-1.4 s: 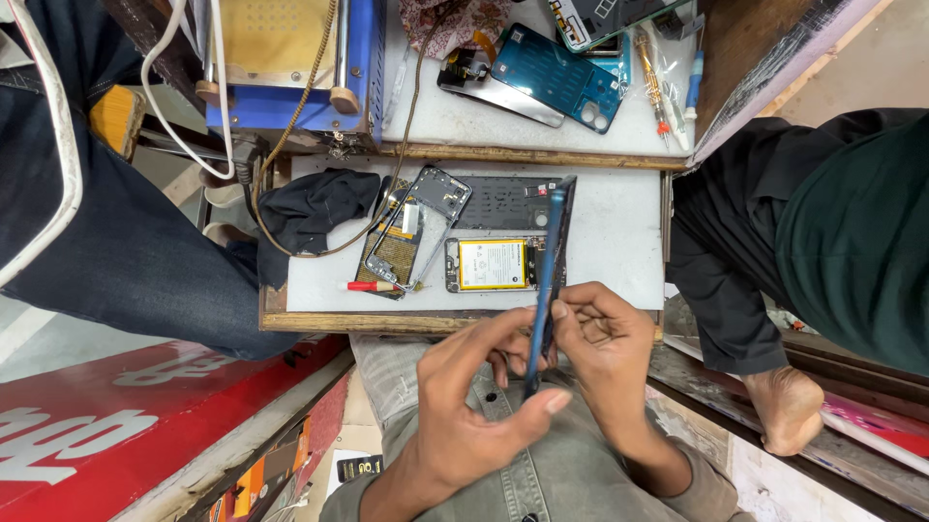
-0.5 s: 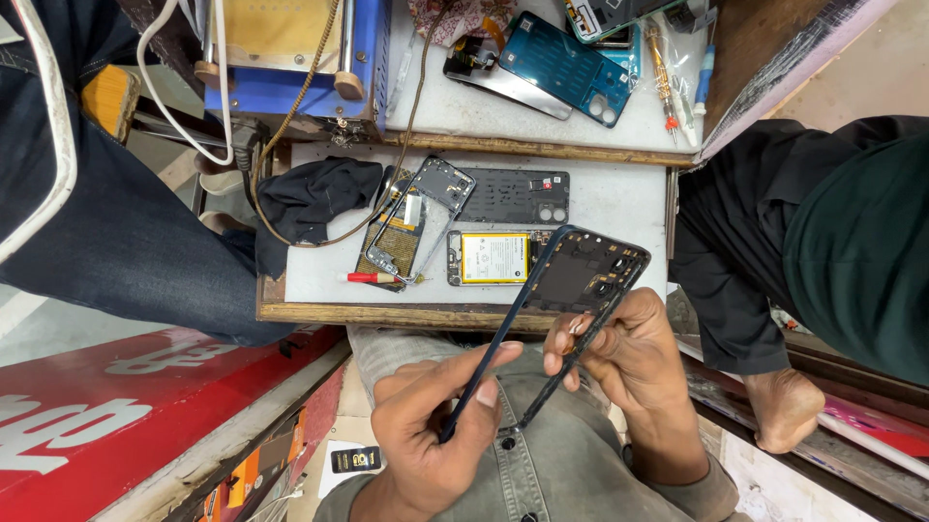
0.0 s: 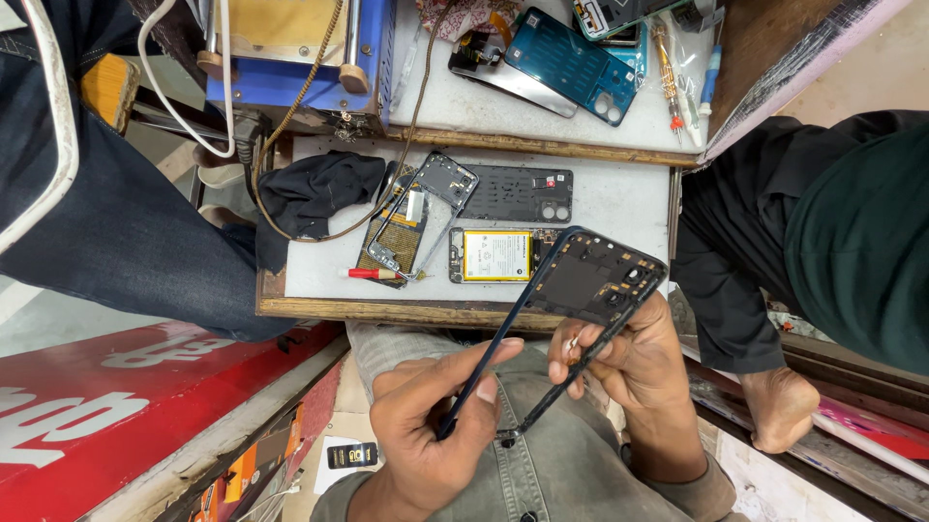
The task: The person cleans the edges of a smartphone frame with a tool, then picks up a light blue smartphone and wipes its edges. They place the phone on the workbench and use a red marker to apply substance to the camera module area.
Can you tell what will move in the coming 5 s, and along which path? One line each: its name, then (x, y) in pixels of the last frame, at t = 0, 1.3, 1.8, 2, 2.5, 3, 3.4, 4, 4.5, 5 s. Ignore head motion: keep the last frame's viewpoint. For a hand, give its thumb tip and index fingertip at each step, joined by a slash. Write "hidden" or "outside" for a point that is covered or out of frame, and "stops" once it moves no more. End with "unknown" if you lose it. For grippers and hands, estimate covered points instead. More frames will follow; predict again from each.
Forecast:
dark blue phone frame: (559, 328) (555, 320) (547, 307) (547, 317) (544, 313) (604, 240) (615, 236) (628, 230) stops
small orange flex cable: (572, 347) (574, 338) (566, 329) (566, 331) (567, 335) (573, 344) (510, 312) (412, 293) (313, 296) (318, 291)
left hand: (488, 377)/(504, 337) (564, 366)/(568, 347) (546, 366)/(552, 334) (545, 361)/(548, 334) (545, 350)/(552, 347) (552, 376)/(555, 357) (496, 334)/(488, 325) (408, 313)/(392, 304) (308, 315)/(303, 309) (312, 312)/(307, 304)
right hand: (604, 347)/(586, 339) (584, 346)/(584, 330) (578, 343)/(571, 328) (576, 342)/(578, 323) (571, 339)/(574, 328) (635, 277)/(631, 277) (654, 247)/(642, 243) (558, 208)/(556, 186) (427, 195)/(449, 163) (430, 202)/(462, 157)

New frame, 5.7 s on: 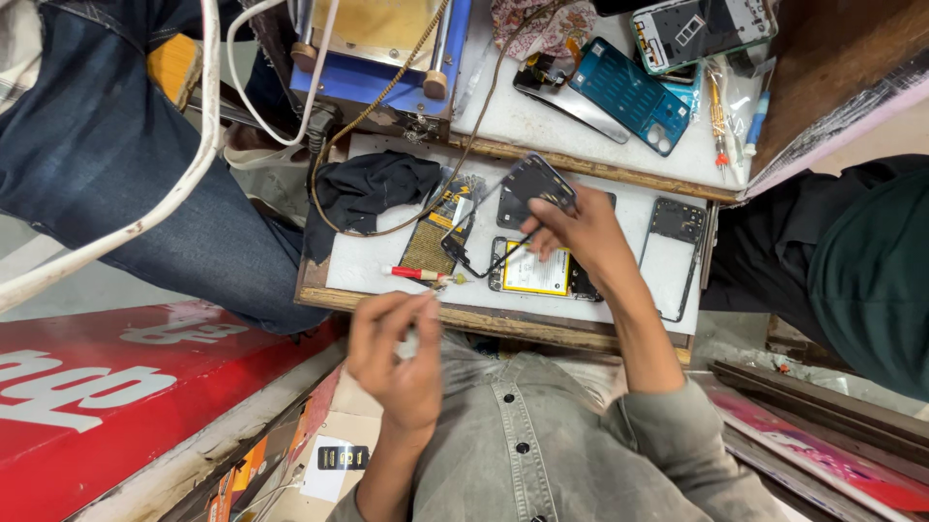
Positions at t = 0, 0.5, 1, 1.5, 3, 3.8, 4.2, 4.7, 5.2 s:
light blue phone frame: (508, 216) (575, 284) (600, 313) (604, 300) (638, 334) (652, 318) (666, 316) (668, 319) (661, 327)
small orange flex cable: (438, 286) (565, 308) (596, 335) (606, 327) (632, 351) (637, 340) (647, 344) (647, 345) (635, 345)
left hand: (434, 301)/(424, 292) (556, 331)/(567, 307) (572, 360)/(582, 340) (577, 357)/(596, 328) (592, 385)/(610, 351) (609, 374)/(617, 346) (613, 371)/(630, 348) (617, 392)/(646, 349) (598, 391)/(633, 350)
right hand: (532, 200)/(531, 202) (624, 283)/(615, 269) (652, 316)/(635, 286) (649, 309)/(628, 283) (687, 333)/(655, 308) (694, 332)/(669, 306) (700, 329)/(676, 306) (700, 340)/(681, 306) (683, 338)/(673, 299)

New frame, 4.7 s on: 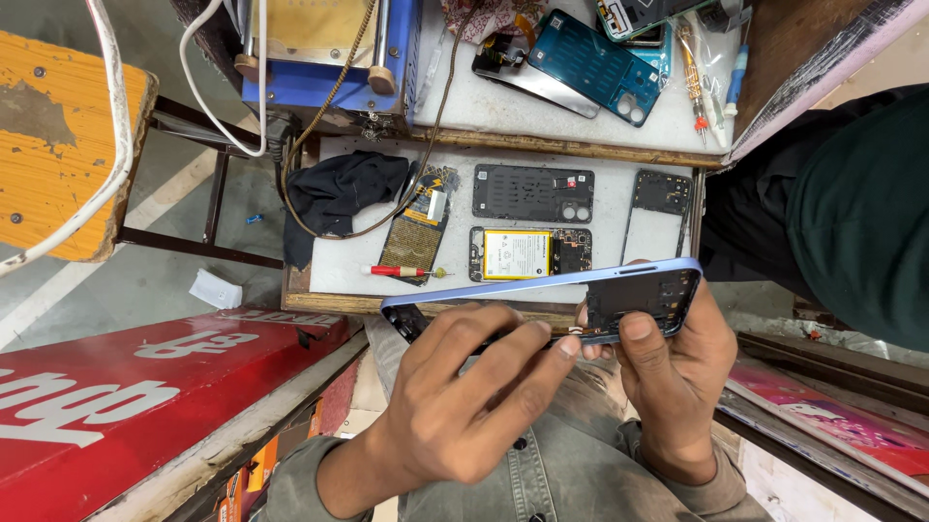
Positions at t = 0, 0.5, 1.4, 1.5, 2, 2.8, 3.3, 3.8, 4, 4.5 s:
light blue phone frame: (544, 307) (536, 310) (544, 309) (546, 308) (550, 311) (560, 309) (554, 307) (556, 301) (557, 302) (563, 297)
left hand: (547, 381)/(565, 336) (533, 381)/(556, 337) (538, 349)/(530, 308) (538, 350)/(530, 308) (537, 360)/(546, 334) (546, 375)/(563, 342) (549, 370)/(551, 335) (543, 369)/(558, 332) (541, 374)/(559, 334) (552, 365)/(563, 326)
right hand: (639, 320)/(626, 285) (624, 320)/(620, 279) (630, 320)/(625, 282) (631, 320)/(626, 283) (634, 322)/(629, 286) (647, 319)/(641, 283) (643, 314)/(635, 281) (647, 308)/(634, 272) stops

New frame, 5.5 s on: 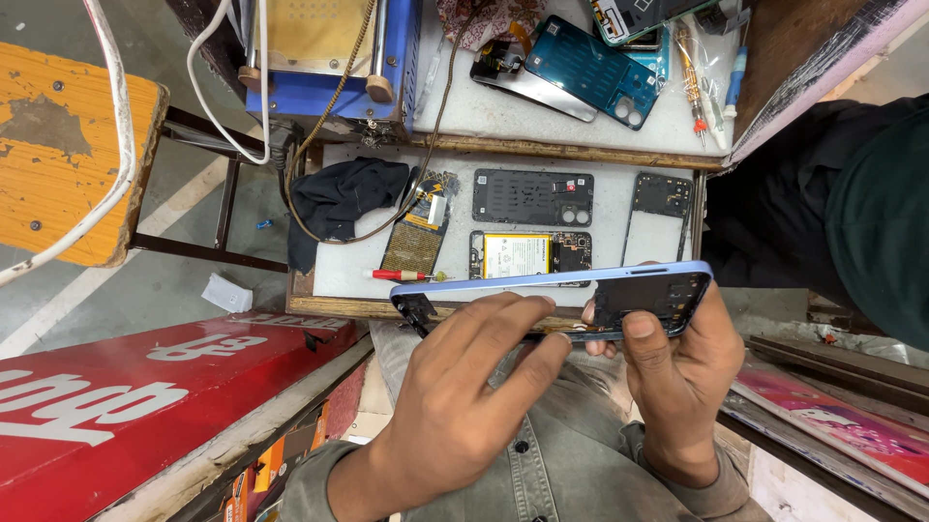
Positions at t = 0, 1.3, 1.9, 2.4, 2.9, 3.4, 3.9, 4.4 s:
light blue phone frame: (553, 304) (555, 334) (562, 343) (561, 337) (549, 303) (568, 331) (574, 343) (582, 365)
left hand: (541, 379)/(553, 334) (546, 356)/(548, 324) (543, 337)/(554, 319) (549, 344)/(547, 323) (536, 337)/(547, 322) (514, 354)/(513, 342) (519, 354)/(518, 342) (520, 363)/(529, 346)
right hand: (640, 315)/(635, 283) (571, 331)/(630, 284) (572, 325)/(638, 291) (576, 328)/(633, 287) (596, 311)/(635, 265) (611, 329)/(642, 304) (617, 337)/(650, 312) (563, 351)/(617, 317)

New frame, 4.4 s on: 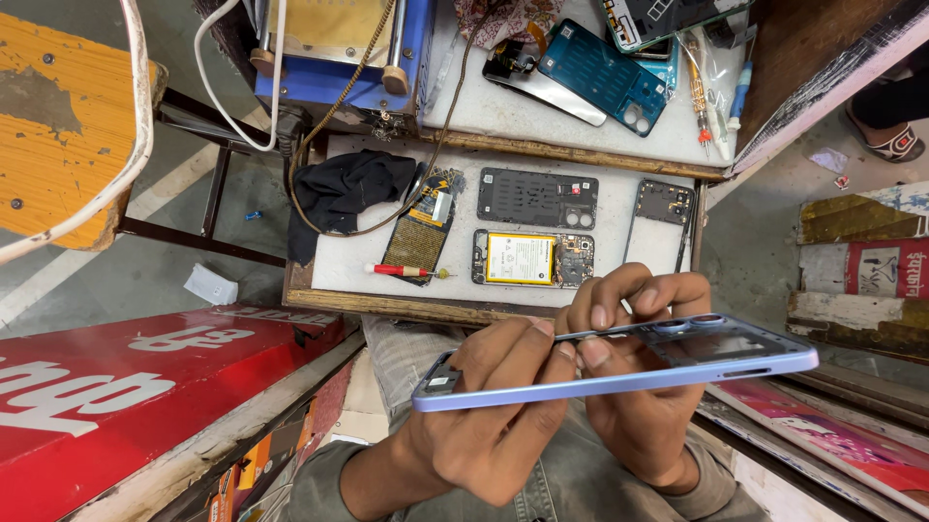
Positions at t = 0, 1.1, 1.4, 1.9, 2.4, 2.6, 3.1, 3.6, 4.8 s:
light blue phone frame: (610, 361) (612, 359) (612, 358) (608, 350) (609, 353) (603, 336) (594, 311) (592, 313) (561, 269)
left hand: (547, 357)/(560, 340) (564, 357)/(564, 348) (567, 351)/(565, 346) (561, 346)/(564, 341) (564, 345)/(566, 334) (548, 348)/(559, 329) (561, 345)/(573, 314) (552, 359)/(582, 304) (513, 270)/(529, 230)
right hand: (587, 348)/(643, 315) (614, 348)/(655, 331) (610, 347)/(654, 331) (610, 343)/(655, 331) (605, 337)/(651, 327) (607, 336)/(644, 320) (595, 314)/(632, 295) (599, 312)/(630, 288) (617, 258)/(606, 241)

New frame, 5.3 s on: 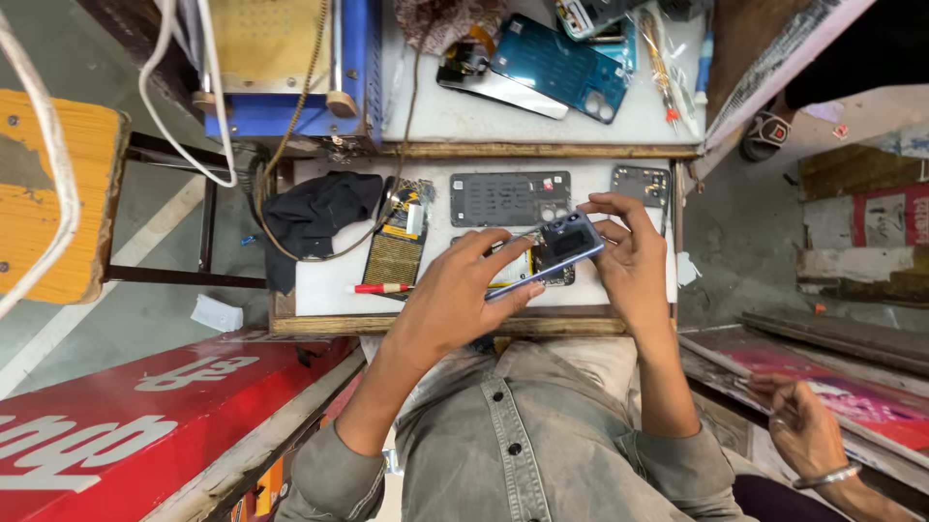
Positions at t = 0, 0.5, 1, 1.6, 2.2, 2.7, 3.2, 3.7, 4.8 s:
right hand: (584, 238)/(595, 199) (601, 261)/(596, 246) (571, 286)/(566, 268) (558, 286)/(543, 249) (554, 295)/(546, 243) stops

